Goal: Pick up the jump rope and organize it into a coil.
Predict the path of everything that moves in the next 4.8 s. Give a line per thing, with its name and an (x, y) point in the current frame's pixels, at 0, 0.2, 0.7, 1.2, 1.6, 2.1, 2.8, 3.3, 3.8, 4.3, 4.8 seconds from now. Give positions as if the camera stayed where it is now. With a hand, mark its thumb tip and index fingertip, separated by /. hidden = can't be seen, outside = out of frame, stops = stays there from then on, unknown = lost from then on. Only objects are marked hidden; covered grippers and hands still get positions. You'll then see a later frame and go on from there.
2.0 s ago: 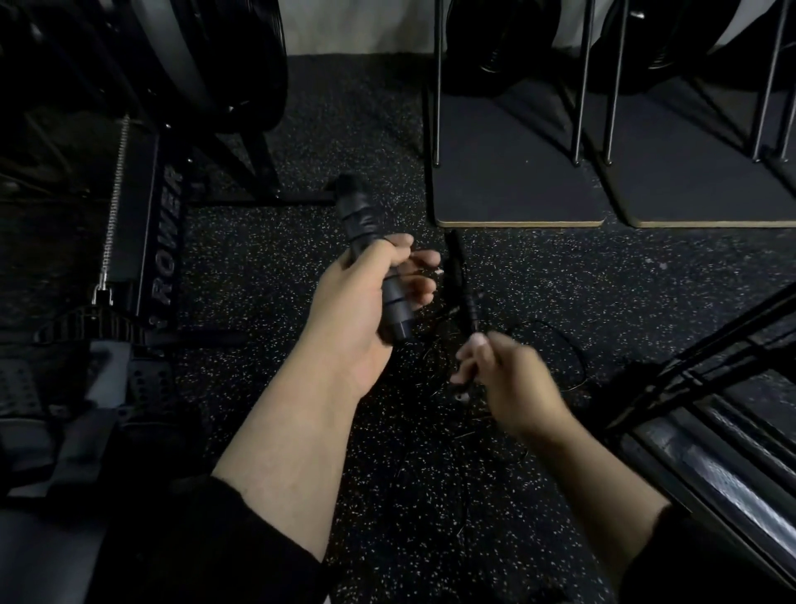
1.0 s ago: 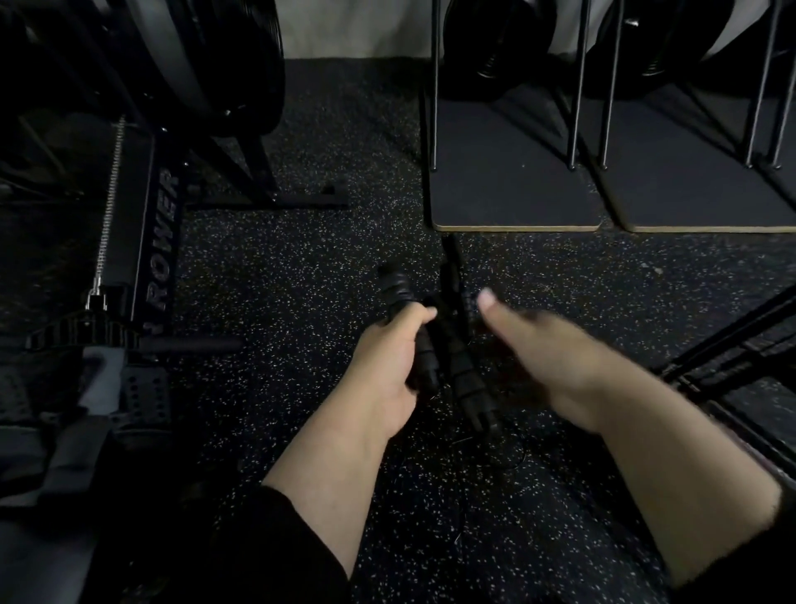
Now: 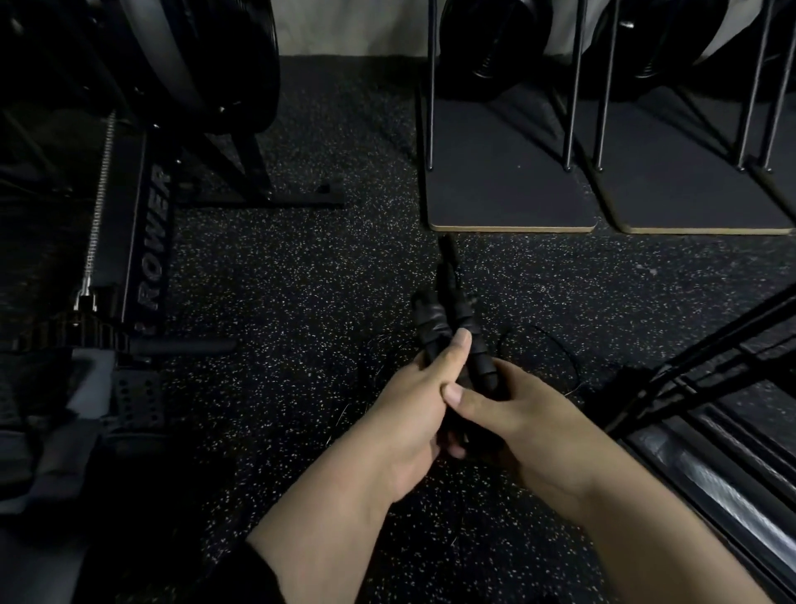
black jump rope with foam handles: (458, 355) (465, 355) (512, 343) (560, 335) (536, 366) (497, 459) (550, 341) (524, 420) (526, 392) (561, 330) (504, 471)
left hand: (467, 334)/(490, 362) (455, 315)/(492, 345) (437, 277)/(465, 309) (477, 325)/(509, 323) (515, 379)/(488, 399) (519, 406)/(486, 377) (496, 349)/(492, 387) (490, 337)/(498, 359) (521, 339)/(527, 352) (531, 371)/(510, 399) (536, 380)/(529, 389)
right hand: (441, 391)/(437, 381) (447, 407)/(444, 386) (494, 390)/(494, 351) (577, 372)/(548, 327) (536, 413)/(531, 333) (494, 468)/(462, 425) (540, 393)/(547, 291) (534, 469)/(500, 363) (427, 493)/(408, 343) (546, 377)/(561, 320) unknown

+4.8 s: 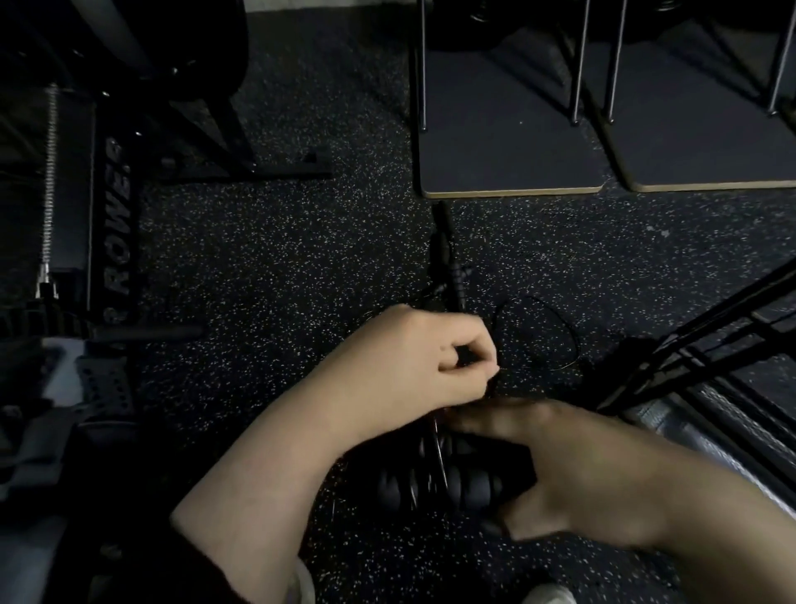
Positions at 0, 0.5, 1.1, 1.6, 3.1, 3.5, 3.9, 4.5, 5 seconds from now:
black jump rope with foam handles: (448, 473) (465, 368) (509, 358) (421, 460) (487, 389) (483, 385) (510, 296) (490, 318) (522, 312)
left hand: (490, 370)/(482, 380) (429, 372)/(450, 387) (487, 384)/(486, 392) (485, 373)/(474, 371) (452, 370)/(438, 355) (437, 309)/(456, 324) (454, 317)/(469, 348) (486, 312)/(473, 353) (461, 367)/(441, 392)

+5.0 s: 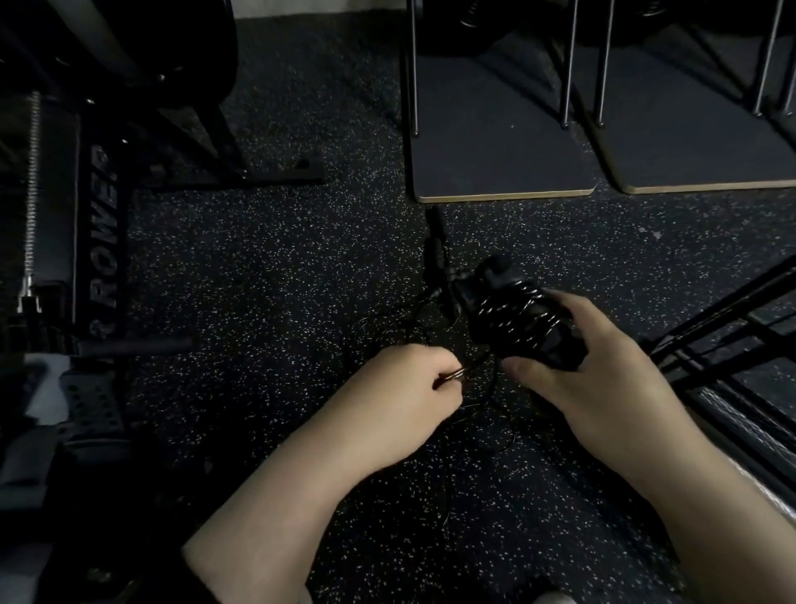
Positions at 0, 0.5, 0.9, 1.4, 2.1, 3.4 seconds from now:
black jump rope with foam handles: (522, 321) (438, 476) (500, 340) (477, 347) (510, 358) (533, 351)
left hand: (460, 378)/(441, 405) (485, 380)/(483, 379) (448, 343)/(459, 376) (432, 386)/(435, 387) (465, 307)/(488, 308) (384, 256)/(450, 273)
right hand: (499, 361)/(524, 294) outside (491, 424)/(476, 334) (459, 397)/(472, 293) (504, 317)/(496, 307) (580, 302)/(462, 306)

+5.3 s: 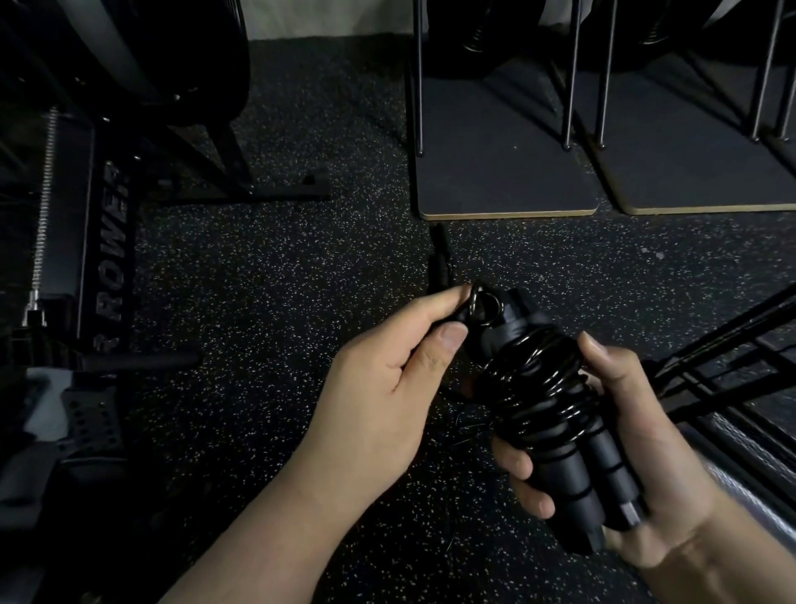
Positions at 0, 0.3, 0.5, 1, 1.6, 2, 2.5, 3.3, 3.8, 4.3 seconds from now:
black jump rope with foam handles: (547, 405) (541, 401) (532, 400) (513, 397) (492, 357) (489, 354) (444, 348) (521, 361) (505, 422) (581, 449)
left hand: (459, 328)/(480, 283) (464, 325)/(492, 267) (471, 327)/(499, 293) (478, 359)/(484, 362) (406, 324)/(431, 315) (412, 316)/(432, 328) (476, 339)/(477, 330) (449, 295)/(527, 325) (319, 292)/(412, 293) (458, 307)/(494, 317)

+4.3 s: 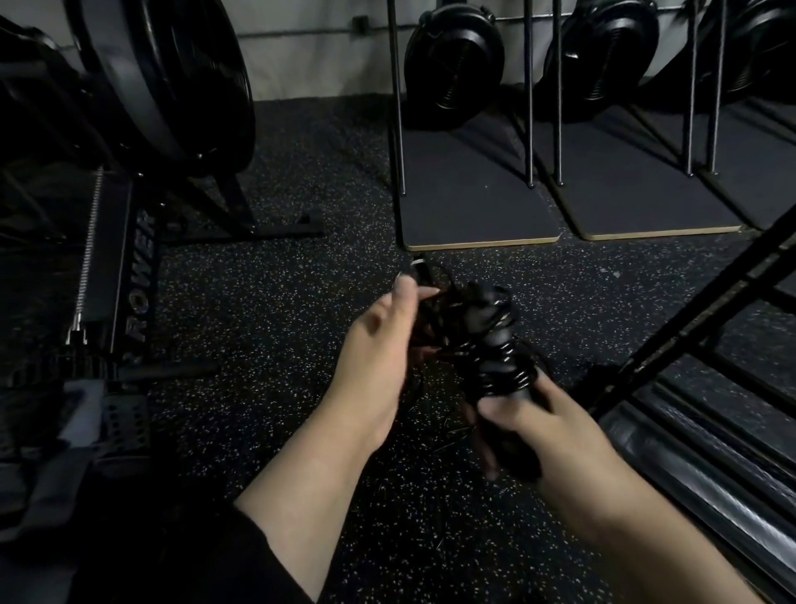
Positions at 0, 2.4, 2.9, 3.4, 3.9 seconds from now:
black jump rope with foam handles: (495, 367) hidden hidden hidden (441, 359)

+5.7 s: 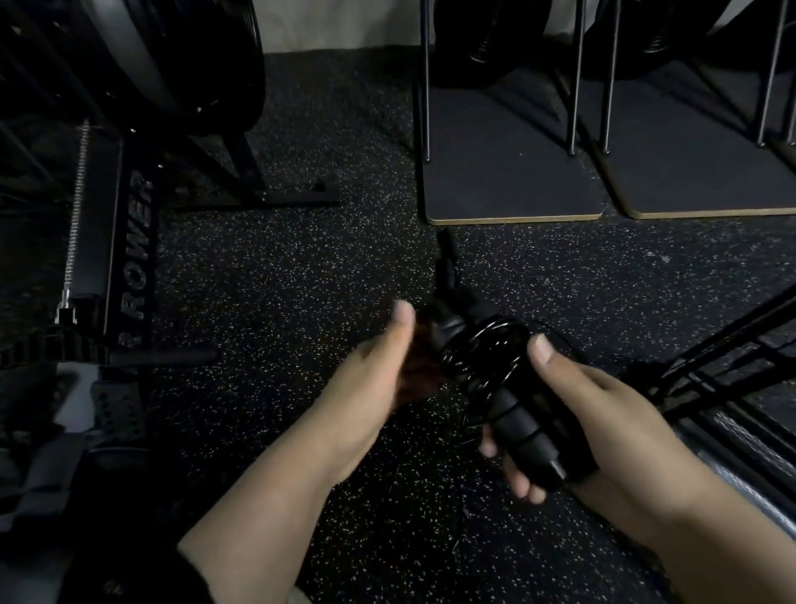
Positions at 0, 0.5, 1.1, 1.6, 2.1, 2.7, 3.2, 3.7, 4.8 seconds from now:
black jump rope with foam handles: (500, 380) (513, 369) (525, 359) (444, 478) (508, 385) (526, 327) (485, 354) (499, 353) (487, 369)

